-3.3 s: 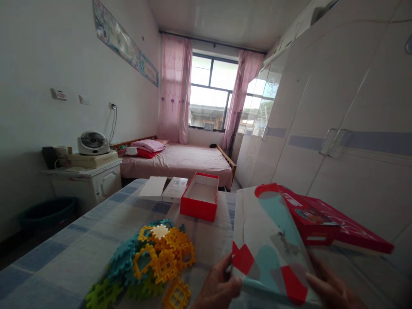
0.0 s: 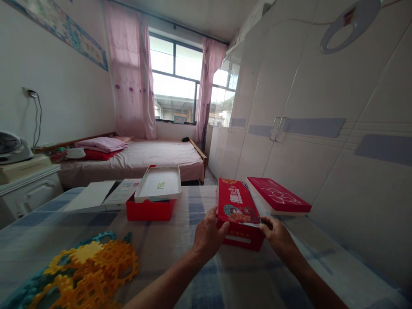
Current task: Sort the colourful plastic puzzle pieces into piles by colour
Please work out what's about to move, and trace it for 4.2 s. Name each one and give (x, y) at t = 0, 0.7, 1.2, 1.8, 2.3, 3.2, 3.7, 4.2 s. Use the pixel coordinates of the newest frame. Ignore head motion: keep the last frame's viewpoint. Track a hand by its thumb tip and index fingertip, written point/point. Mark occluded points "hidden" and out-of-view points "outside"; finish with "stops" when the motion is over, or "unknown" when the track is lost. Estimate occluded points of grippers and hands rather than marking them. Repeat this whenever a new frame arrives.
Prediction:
red printed box with hinged lid: (238, 212) (238, 215) (239, 217) (241, 217) (233, 225) (228, 227) (225, 229) (220, 232)
left hand: (226, 223)/(220, 208) (231, 225)/(222, 217) (231, 225)/(223, 218) (233, 225)/(225, 213) (223, 222)/(210, 208) (225, 216)/(211, 203) unknown
right hand: (262, 222)/(259, 218) (269, 222)/(261, 215) (261, 231)/(258, 218) (268, 231)/(261, 219) (252, 218)/(252, 208) (238, 238)/(247, 207) (239, 240)/(247, 207) (235, 235)/(242, 203)

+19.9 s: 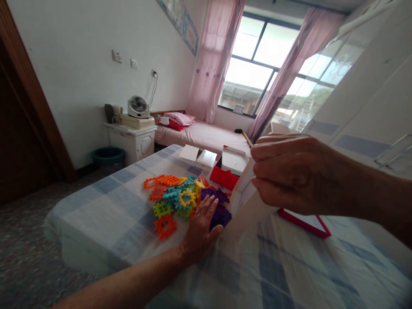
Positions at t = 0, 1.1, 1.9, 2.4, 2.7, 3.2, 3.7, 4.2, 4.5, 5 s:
large shallow cream box tray: (251, 193) outside (350, 229) (345, 223) stops
bunch of purple puzzle pieces: (217, 208) (234, 212) (234, 211) (234, 211) (234, 211) (234, 211) (234, 211) (248, 234) (235, 243) (235, 243)
pile of multicoloured puzzle pieces: (177, 200) (177, 200) (177, 200) (177, 200) (177, 200) (177, 200) (202, 212) (223, 219) (218, 220) (218, 220)
left hand: (221, 225)/(217, 200) (223, 227)/(230, 211) unknown
right hand: (251, 181)/(290, 193) outside (331, 228)/(328, 230) (332, 226)/(328, 225) (315, 226)/(312, 220) (239, 203)/(237, 195) (248, 211)/(245, 202) (257, 208)/(254, 200) (284, 230)/(283, 220) (274, 239)/(273, 222)

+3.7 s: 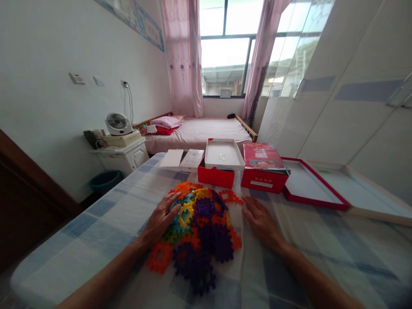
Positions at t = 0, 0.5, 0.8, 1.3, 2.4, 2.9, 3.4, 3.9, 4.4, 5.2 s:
bunch of purple puzzle pieces: (206, 240) (237, 250) (232, 257) (232, 257) (290, 263) (286, 258) (290, 262) (290, 263) (291, 260) (298, 284)
pile of multicoloured puzzle pieces: (192, 225) (215, 228) (212, 229) (212, 229) (224, 221) (233, 228) (238, 234) (240, 238) (247, 239) (249, 244)
left hand: (180, 205)/(180, 194) (212, 208)/(210, 195) (167, 199)/(166, 189) (146, 207)/(143, 196) (164, 199)/(163, 190) (216, 200)/(216, 191) (276, 226)/(272, 207) (246, 205)/(242, 192) unknown
right hand: (244, 210)/(241, 199) (253, 204)/(250, 193) (292, 221)/(289, 207) (278, 238)/(274, 216) (295, 235)/(283, 219) (288, 229)/(281, 216) (287, 230)/(280, 217) (289, 230)/(283, 210) (293, 227)/(286, 210) (290, 228)/(287, 211)

